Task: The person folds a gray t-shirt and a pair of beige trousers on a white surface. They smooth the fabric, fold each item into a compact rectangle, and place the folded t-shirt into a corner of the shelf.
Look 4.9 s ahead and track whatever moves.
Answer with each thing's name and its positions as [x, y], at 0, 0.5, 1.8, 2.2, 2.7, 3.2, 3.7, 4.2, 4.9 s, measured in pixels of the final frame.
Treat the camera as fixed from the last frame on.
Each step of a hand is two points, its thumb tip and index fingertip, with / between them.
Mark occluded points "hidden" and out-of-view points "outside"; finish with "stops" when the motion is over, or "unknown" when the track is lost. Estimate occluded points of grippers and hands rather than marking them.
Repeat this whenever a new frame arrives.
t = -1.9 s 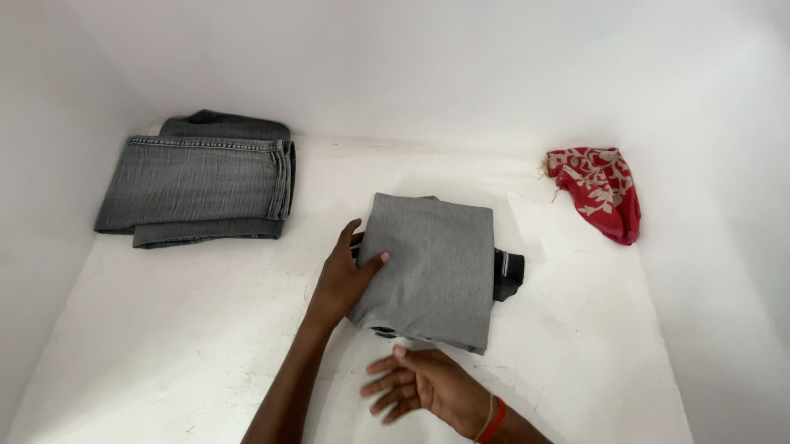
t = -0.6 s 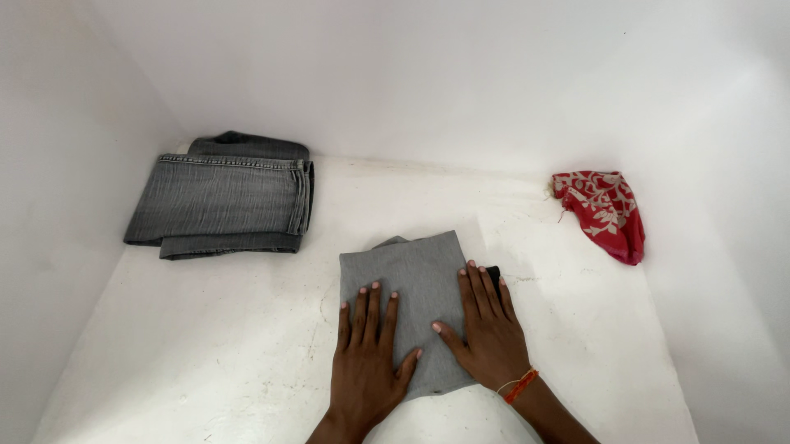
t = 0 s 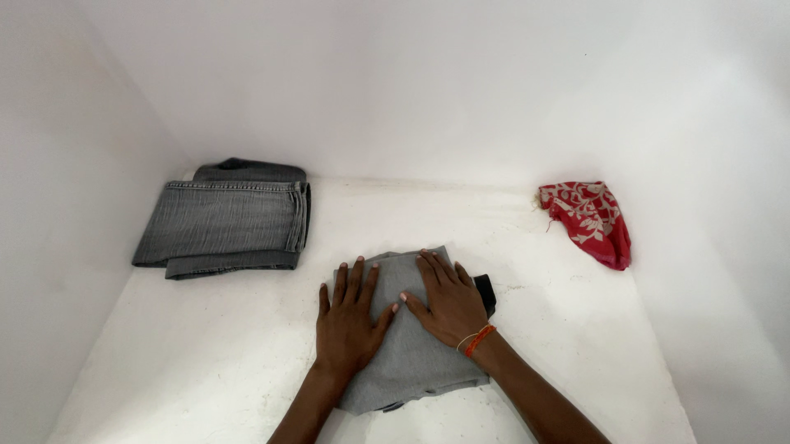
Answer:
gray t-shirt: [407, 331] [404, 321] [407, 321] [412, 329] [407, 333] [406, 342] [403, 356] [384, 340] [240, 240]
left hand: [393, 305]/[372, 263] [403, 363]/[380, 317] [408, 362]/[391, 321] [395, 360]/[384, 322] [376, 353]/[361, 318] [368, 351]/[338, 315] [361, 372]/[305, 329] [332, 344]/[298, 301] [178, 223]/[161, 185]
right hand: [403, 296]/[423, 256] [397, 361]/[411, 307] [430, 318]/[453, 261] [444, 303]/[474, 254] [442, 306]/[480, 260] [439, 317]/[469, 280] [429, 336]/[446, 275] [424, 316]/[433, 266] [308, 217]/[325, 181]

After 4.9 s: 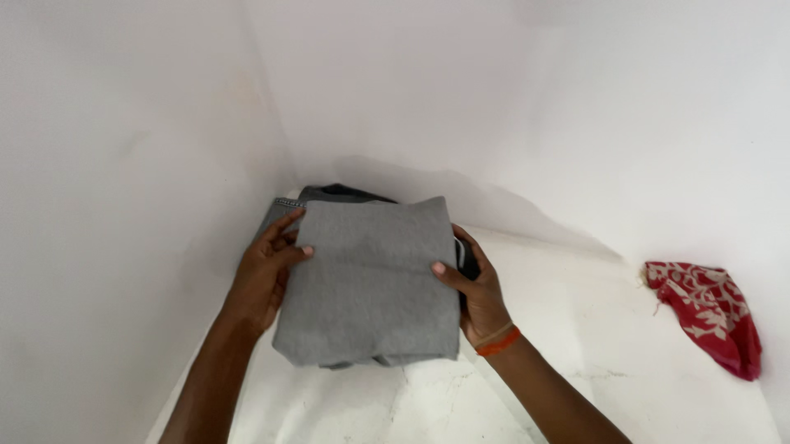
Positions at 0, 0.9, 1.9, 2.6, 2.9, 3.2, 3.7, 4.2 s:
gray t-shirt: [370, 281] [337, 225] [326, 226] [314, 235] stops
left hand: [313, 251]/[300, 210] [286, 213]/[288, 187] [329, 209]/[317, 179] [351, 295]/[323, 261] [347, 318]/[320, 288] [342, 318]/[314, 291] [340, 315]/[314, 291] [331, 358]/[317, 319]
right hand: [433, 269]/[445, 231] [377, 244]/[401, 220] [333, 221]/[363, 181] [369, 292]/[395, 246] [352, 308]/[372, 257] [354, 311]/[387, 257] [356, 309]/[395, 259] [340, 342]/[382, 296]

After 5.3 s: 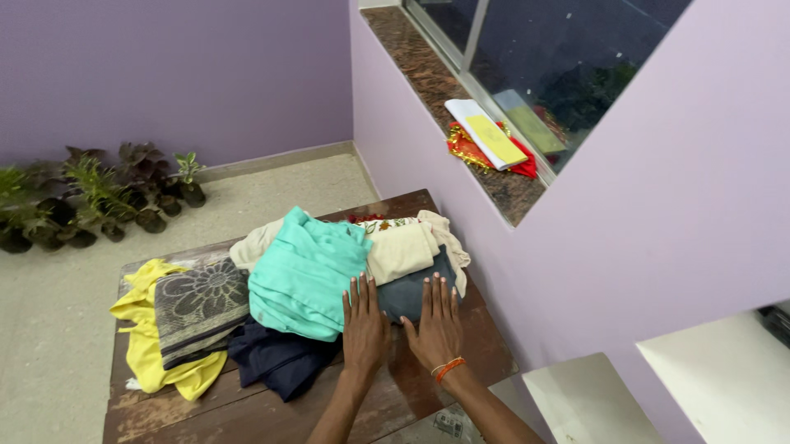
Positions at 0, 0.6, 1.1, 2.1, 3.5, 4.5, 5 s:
beige trousers: [401, 252] [401, 252] [395, 251] [458, 309] outside outside outside
left hand: [382, 313]/[369, 278] [385, 319]/[384, 290] [387, 314]/[381, 280] [431, 316]/[418, 295] outside outside outside
right hand: [402, 315]/[431, 278] [395, 301]/[417, 270] [401, 263]/[402, 270] [479, 310]/[478, 293] outside outside outside

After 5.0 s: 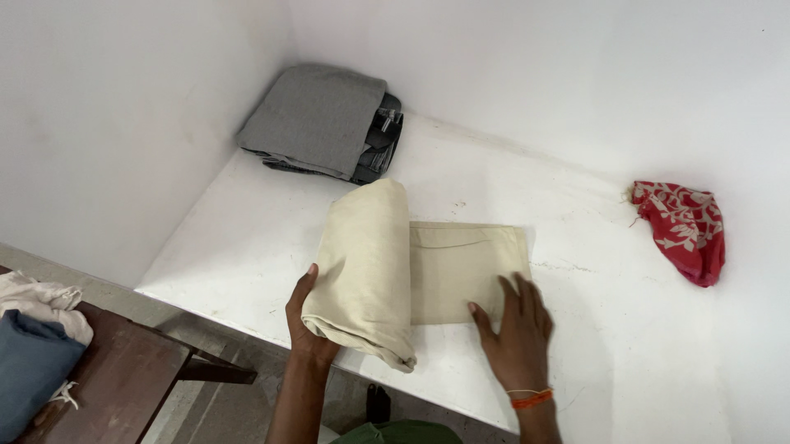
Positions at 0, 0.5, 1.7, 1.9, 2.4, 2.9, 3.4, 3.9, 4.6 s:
beige trousers: [385, 274] [434, 283] [381, 250] [391, 264] [435, 269] [464, 281] [482, 294] [437, 282] [433, 289]
left hand: [316, 271]/[335, 271] [373, 277]/[357, 248] [265, 258]/[283, 238] [226, 278]/[260, 256] [253, 299]/[277, 278] [305, 293]/[279, 276] [409, 330]/[392, 264] [243, 220]/[239, 204] [239, 239]/[232, 210]
right hand: [473, 306]/[500, 279] [571, 320]/[596, 295] [344, 258]/[325, 210] [369, 270]/[374, 226] [545, 294]/[572, 255] [579, 310]/[608, 272] [608, 327]/[637, 293] [609, 326]/[638, 293] [573, 303]/[617, 280]

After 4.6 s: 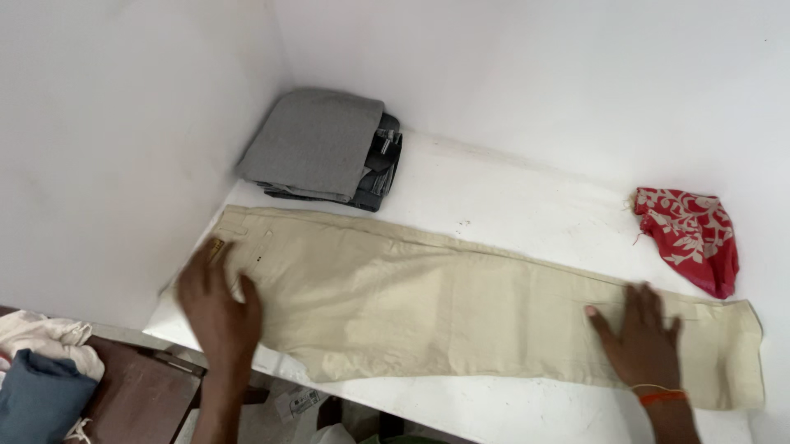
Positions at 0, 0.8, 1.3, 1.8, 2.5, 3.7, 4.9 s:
beige trousers: [444, 308] [427, 302] [427, 302] [427, 302] [427, 302] [403, 306] [449, 305]
left hand: [243, 271]/[233, 243] [257, 261]/[256, 228] [321, 276]/[319, 235] [291, 266]/[292, 226] [393, 327]/[378, 277] [368, 291]/[363, 249] [442, 298]/[428, 257]
right hand: [591, 310]/[636, 282] [665, 298]/[712, 286] [354, 299]/[371, 246] [621, 292]/[664, 269] [498, 351]/[529, 301] [622, 319]/[664, 288] [552, 310]/[587, 270]

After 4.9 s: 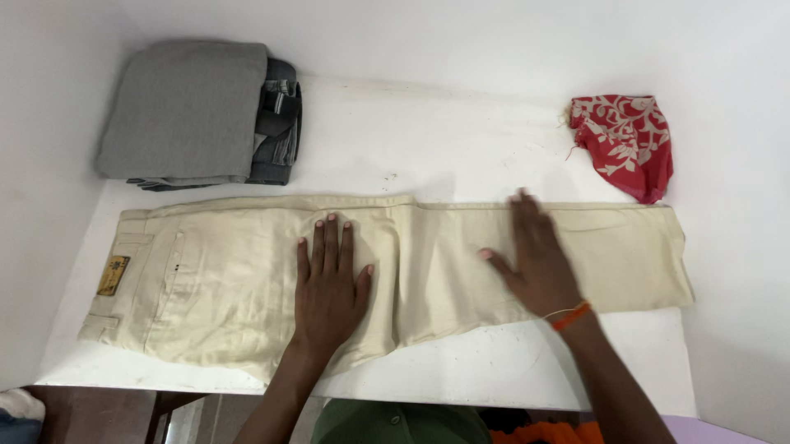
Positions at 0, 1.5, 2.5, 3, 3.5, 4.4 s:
beige trousers: [377, 274] [379, 284] [379, 284] [379, 284] [379, 284] [337, 288]
left hand: [368, 268]/[343, 226] [325, 273]/[312, 228] [230, 310]/[194, 266] [160, 345]/[92, 336] [183, 338]/[106, 332] [145, 337]/[114, 340]
right hand: [486, 253]/[517, 201] [352, 311]/[369, 244] [362, 334]/[391, 264] [353, 283]/[369, 239] [165, 266]/[166, 200] [84, 262]/[72, 218]

